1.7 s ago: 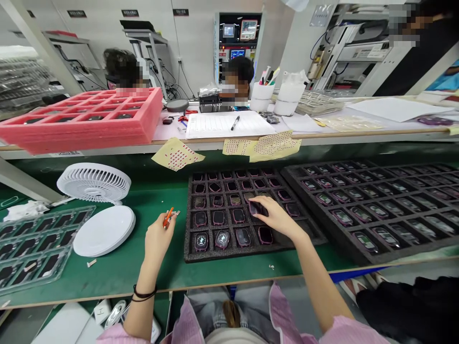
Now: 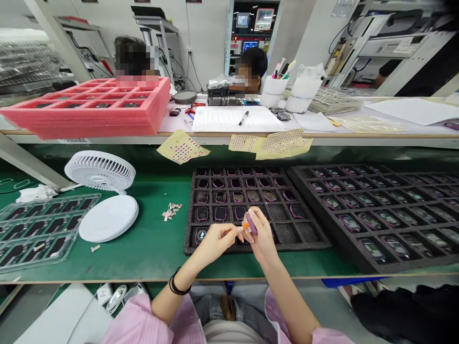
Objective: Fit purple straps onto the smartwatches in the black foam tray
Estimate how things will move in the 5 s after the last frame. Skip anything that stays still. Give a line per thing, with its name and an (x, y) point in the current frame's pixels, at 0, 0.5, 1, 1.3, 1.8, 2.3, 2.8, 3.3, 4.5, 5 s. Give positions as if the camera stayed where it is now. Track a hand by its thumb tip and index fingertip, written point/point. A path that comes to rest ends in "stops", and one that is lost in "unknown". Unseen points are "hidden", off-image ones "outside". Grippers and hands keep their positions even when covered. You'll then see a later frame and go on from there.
orange hand tool: (245, 226) (234, 223) (177, 211) (169, 214) (246, 220) (247, 220) (249, 222) (249, 221) (187, 208) (178, 208)
purple smartwatch: (251, 223) (249, 224) (277, 212) stops
purple smartwatch: (297, 210) (297, 210) (297, 210) (297, 211) (260, 212) (254, 217) (253, 220) (255, 218) (296, 205) (297, 210)
left hand: (244, 229)/(243, 244) (246, 223)/(240, 233) (182, 211)/(180, 221) (174, 214)/(172, 220) (244, 222)/(246, 230) (247, 221)/(245, 237) (249, 223)/(247, 239) (247, 222)/(246, 238) (196, 208)/(190, 218) (180, 209)/(181, 210)
right hand: (249, 211)/(250, 216) (244, 212)/(245, 216) (273, 206)/(272, 207) (295, 207)/(301, 212) (262, 204)/(260, 202) (254, 205)/(254, 209) (251, 206)/(253, 210) (253, 206)/(253, 211) (288, 200)/(291, 201) (265, 226)/(271, 229)

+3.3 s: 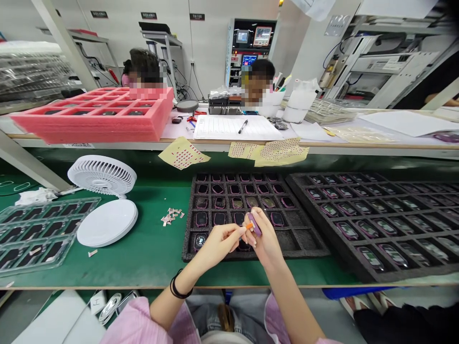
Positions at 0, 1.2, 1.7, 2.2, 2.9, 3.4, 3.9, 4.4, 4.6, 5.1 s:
orange hand tool: (247, 226) (187, 213) (178, 213) (246, 240) (250, 239) (252, 241) (237, 236) (173, 218) (186, 216) (242, 237)
purple smartwatch: (254, 224) (294, 212) (295, 218) stops
purple smartwatch: (265, 242) (265, 242) (265, 241) (263, 237) (259, 237) (258, 239) (250, 240) (263, 237) hidden hidden
left hand: (246, 228)/(245, 244) (195, 213)/(189, 223) (179, 213)/(180, 215) (242, 243)/(245, 256) (247, 241)/(246, 259) (250, 241)/(248, 261) (245, 236)/(240, 249) (175, 220)/(172, 221) (186, 220)/(186, 219) (240, 239)/(240, 254)
right hand: (251, 212)/(252, 217) (286, 206)/(289, 207) (264, 233)/(270, 235) (265, 230)/(264, 223) (256, 226)/(257, 232) (254, 226)/(254, 234) (254, 228)/(252, 231) (249, 236)/(251, 235) (236, 237)/(242, 240) (248, 226)/(248, 226)

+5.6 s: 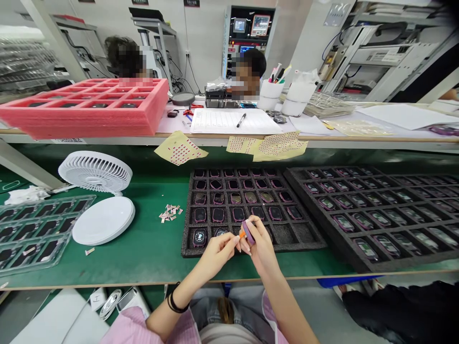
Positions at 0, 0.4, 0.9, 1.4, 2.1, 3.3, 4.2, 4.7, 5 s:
orange hand tool: (241, 234) (240, 235) (240, 234) (234, 226) (169, 215) (231, 232) (220, 228) (170, 217) (162, 219)
purple smartwatch: (220, 235) (220, 235) (220, 235) (220, 235) (220, 235) (239, 228) (231, 232) (219, 234) hidden
left hand: (240, 237)/(238, 252) (239, 236)/(238, 252) (241, 237)/(241, 253) (239, 228)/(236, 244) (173, 216)/(171, 217) (230, 233)/(230, 248) (228, 228)/(225, 241) (175, 216)/(171, 226) (167, 216)/(168, 223)
right hand: (247, 221)/(248, 224) (246, 221)/(246, 225) (244, 222)/(244, 225) (245, 221)/(245, 228) (227, 231)/(229, 230) (235, 214)/(232, 214) (226, 218)/(228, 221) (211, 227)/(213, 233) (197, 239)/(204, 233)

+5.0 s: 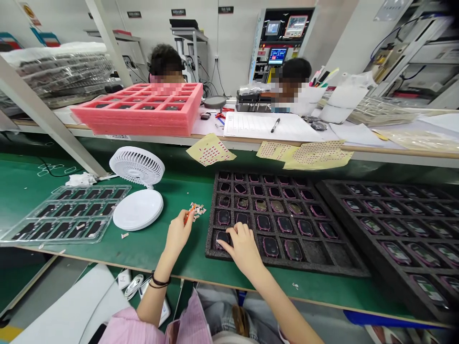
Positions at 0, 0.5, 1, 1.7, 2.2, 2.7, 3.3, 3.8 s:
orange hand tool: (189, 214) (223, 227) (241, 234) (244, 235) (244, 237) (220, 229) (191, 216) (188, 215)
purple smartwatch: (223, 240) (234, 231) (246, 231) (250, 231) (248, 235) (235, 235) (221, 238) (220, 233)
left hand: (194, 213)/(194, 219) (221, 231)/(223, 243) (239, 236)/(241, 251) (241, 238)/(242, 254) (243, 238)/(245, 257) (233, 228)/(225, 242) (195, 216)/(193, 216) (193, 213)/(190, 210)
right hand: (220, 240)/(227, 235) (232, 224)/(230, 221) (243, 218)/(244, 223) (246, 218)/(248, 224) (244, 222)/(242, 224) (236, 225)/(235, 224) (218, 236)/(217, 233) (263, 247)/(269, 224)

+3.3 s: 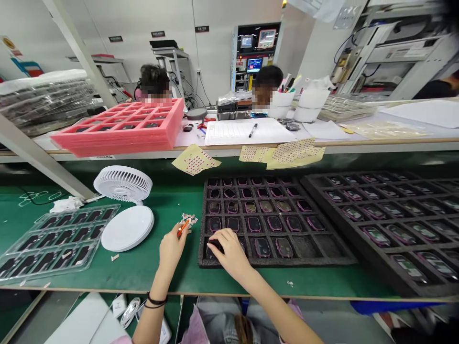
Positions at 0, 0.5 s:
right hand: (210, 246)/(209, 243) (256, 251)/(259, 226)

